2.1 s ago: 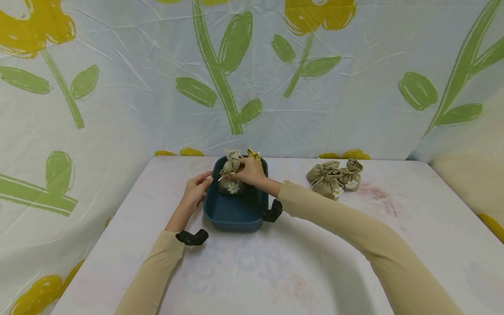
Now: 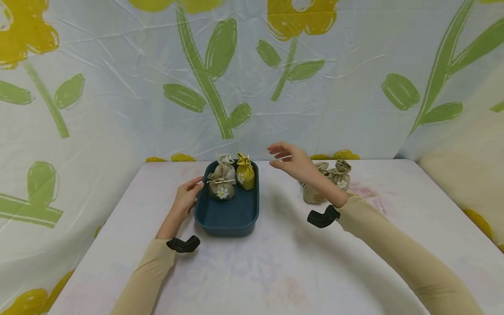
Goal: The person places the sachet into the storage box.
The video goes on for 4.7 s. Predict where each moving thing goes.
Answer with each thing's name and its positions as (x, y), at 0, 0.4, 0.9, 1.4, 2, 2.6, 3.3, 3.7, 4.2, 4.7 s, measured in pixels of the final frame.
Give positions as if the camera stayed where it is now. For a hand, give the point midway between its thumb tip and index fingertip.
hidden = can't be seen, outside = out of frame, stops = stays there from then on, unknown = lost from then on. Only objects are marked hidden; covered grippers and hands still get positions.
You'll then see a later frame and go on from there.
right hand: (277, 156) (296, 160) (319, 164) (331, 172) (332, 178) (330, 179) (327, 183) (326, 182) (325, 182) (322, 180)

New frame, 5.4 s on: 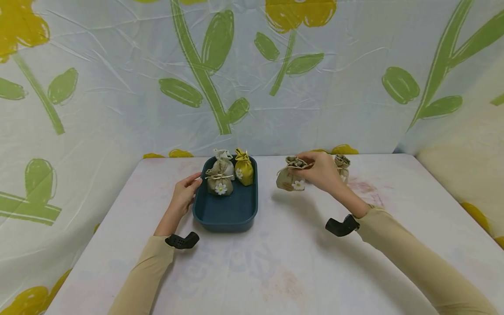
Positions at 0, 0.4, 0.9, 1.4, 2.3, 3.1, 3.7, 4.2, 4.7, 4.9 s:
beige drawstring sachet with daisy: (291, 177) (274, 171) (251, 170) (244, 175) (241, 180) stops
right hand: (300, 165) (282, 160) (260, 157) (248, 162) (245, 169) (247, 175) (252, 172) (269, 168) (296, 162) (310, 158)

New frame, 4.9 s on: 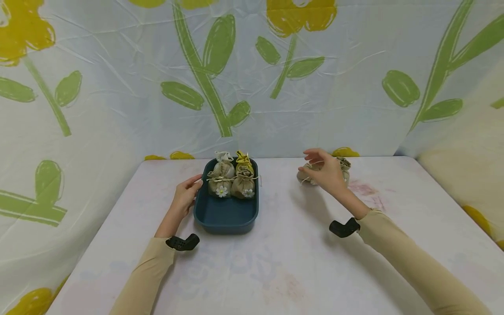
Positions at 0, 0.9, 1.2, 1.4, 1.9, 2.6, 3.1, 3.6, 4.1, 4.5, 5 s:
beige drawstring sachet with daisy: (344, 172) (344, 172) (344, 172) (337, 175) (337, 177) (340, 181) (321, 187) (295, 191) (252, 186) (230, 190) (219, 201)
right hand: (311, 161) (352, 161) (350, 165) (349, 167) (350, 169) (356, 171) (337, 177) (309, 181) (268, 176) (243, 180) (228, 192)

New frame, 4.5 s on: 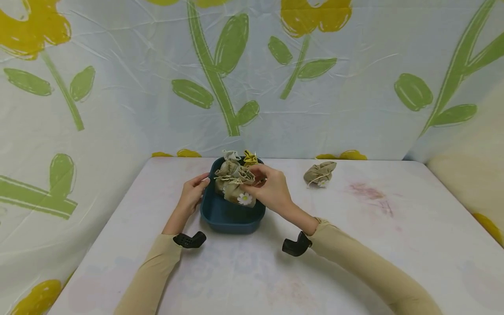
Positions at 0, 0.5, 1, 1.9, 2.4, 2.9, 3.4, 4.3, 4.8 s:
beige drawstring sachet with daisy: (239, 189) (226, 200) (222, 204) stops
right hand: (252, 179) (236, 192) (231, 195) (260, 179) (296, 166) (324, 165) (336, 168) (333, 175) (333, 177)

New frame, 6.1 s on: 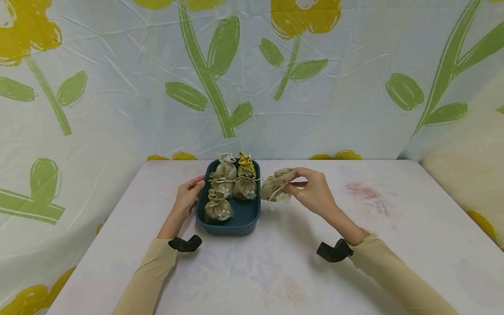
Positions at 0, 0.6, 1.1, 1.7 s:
beige drawstring sachet with daisy: (278, 186) (248, 187) (242, 194) (241, 203)
right hand: (292, 184) (261, 184) (254, 190) (252, 199)

